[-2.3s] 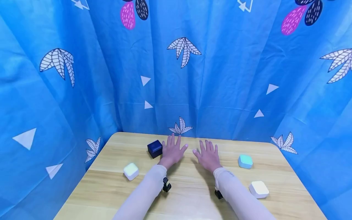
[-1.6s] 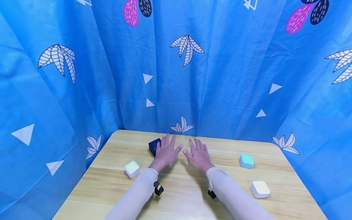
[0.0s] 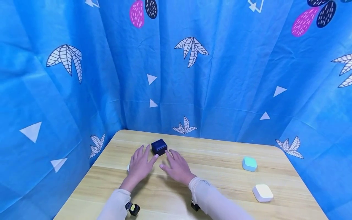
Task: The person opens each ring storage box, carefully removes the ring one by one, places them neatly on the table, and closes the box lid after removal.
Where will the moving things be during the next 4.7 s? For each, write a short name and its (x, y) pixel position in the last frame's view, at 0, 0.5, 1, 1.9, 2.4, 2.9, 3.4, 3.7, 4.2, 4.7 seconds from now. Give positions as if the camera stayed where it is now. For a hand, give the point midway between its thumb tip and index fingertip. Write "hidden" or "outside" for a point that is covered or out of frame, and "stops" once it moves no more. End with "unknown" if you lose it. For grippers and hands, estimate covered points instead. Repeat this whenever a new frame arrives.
small white ring box: (129, 168) (129, 168) (129, 168) (135, 169) (135, 169) (135, 170) (137, 170) (139, 169) (141, 170) (143, 172)
left hand: (150, 150) (142, 156) (138, 160) (131, 166) (130, 169) (131, 170) (133, 170) (134, 170) (137, 170) (140, 171)
right hand: (161, 158) (154, 162) (150, 164) (143, 164) (137, 167) (136, 167) (137, 167) (138, 167) (140, 169) (143, 172)

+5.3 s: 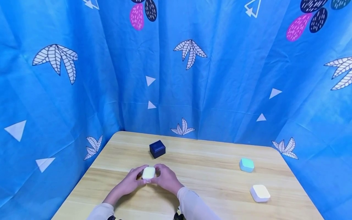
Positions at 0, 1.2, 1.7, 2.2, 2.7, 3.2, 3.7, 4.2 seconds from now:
right hand: (148, 176) (150, 175) (149, 176) (149, 175) (150, 172) (152, 168) (154, 166) (156, 169)

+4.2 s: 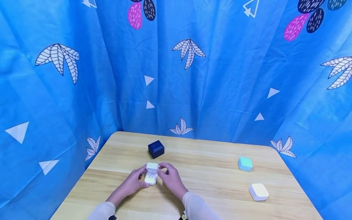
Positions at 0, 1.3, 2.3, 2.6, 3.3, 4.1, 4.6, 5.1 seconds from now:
thin silver ring: (151, 177) (151, 178) (151, 178) (151, 178) (152, 177) (151, 177) (151, 185) (146, 194)
right hand: (155, 168) (149, 177) (149, 178) (149, 178) (149, 177) (150, 177) (148, 184) (144, 192)

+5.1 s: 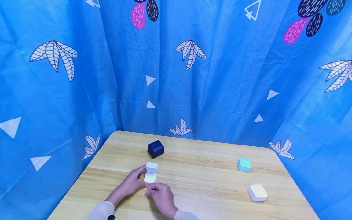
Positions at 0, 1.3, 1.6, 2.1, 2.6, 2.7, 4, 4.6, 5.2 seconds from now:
right hand: (144, 192) (141, 197) (141, 198) (142, 196) (147, 183) (148, 182) (153, 164) (152, 165) (151, 168)

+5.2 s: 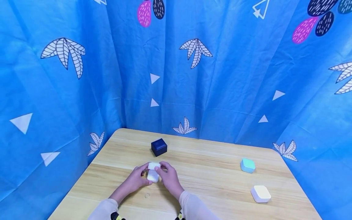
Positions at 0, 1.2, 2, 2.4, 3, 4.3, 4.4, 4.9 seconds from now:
left hand: (149, 172) (149, 173) (150, 174) (149, 174) (150, 172) (147, 154) (148, 152) (152, 148)
right hand: (155, 165) (153, 174) (153, 174) (153, 174) (153, 173) (162, 156) (163, 154) (164, 150)

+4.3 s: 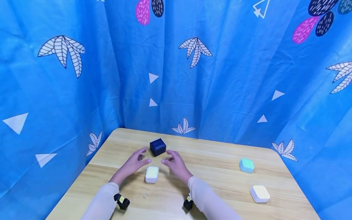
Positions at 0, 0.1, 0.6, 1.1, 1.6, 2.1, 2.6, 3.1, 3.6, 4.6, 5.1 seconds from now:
navy blue ring box: (158, 147) (158, 147) (158, 147) (157, 147) (158, 147) (159, 147) (161, 150) (163, 152) (168, 154) (181, 159) (185, 162)
left hand: (146, 154) (147, 152) (151, 147) (152, 145) (153, 147) (154, 148) (156, 150) (158, 153) (163, 156) (176, 160) (179, 164)
right hand: (161, 156) (162, 154) (163, 150) (162, 148) (160, 148) (160, 148) (162, 148) (163, 150) (169, 152) (182, 157) (186, 161)

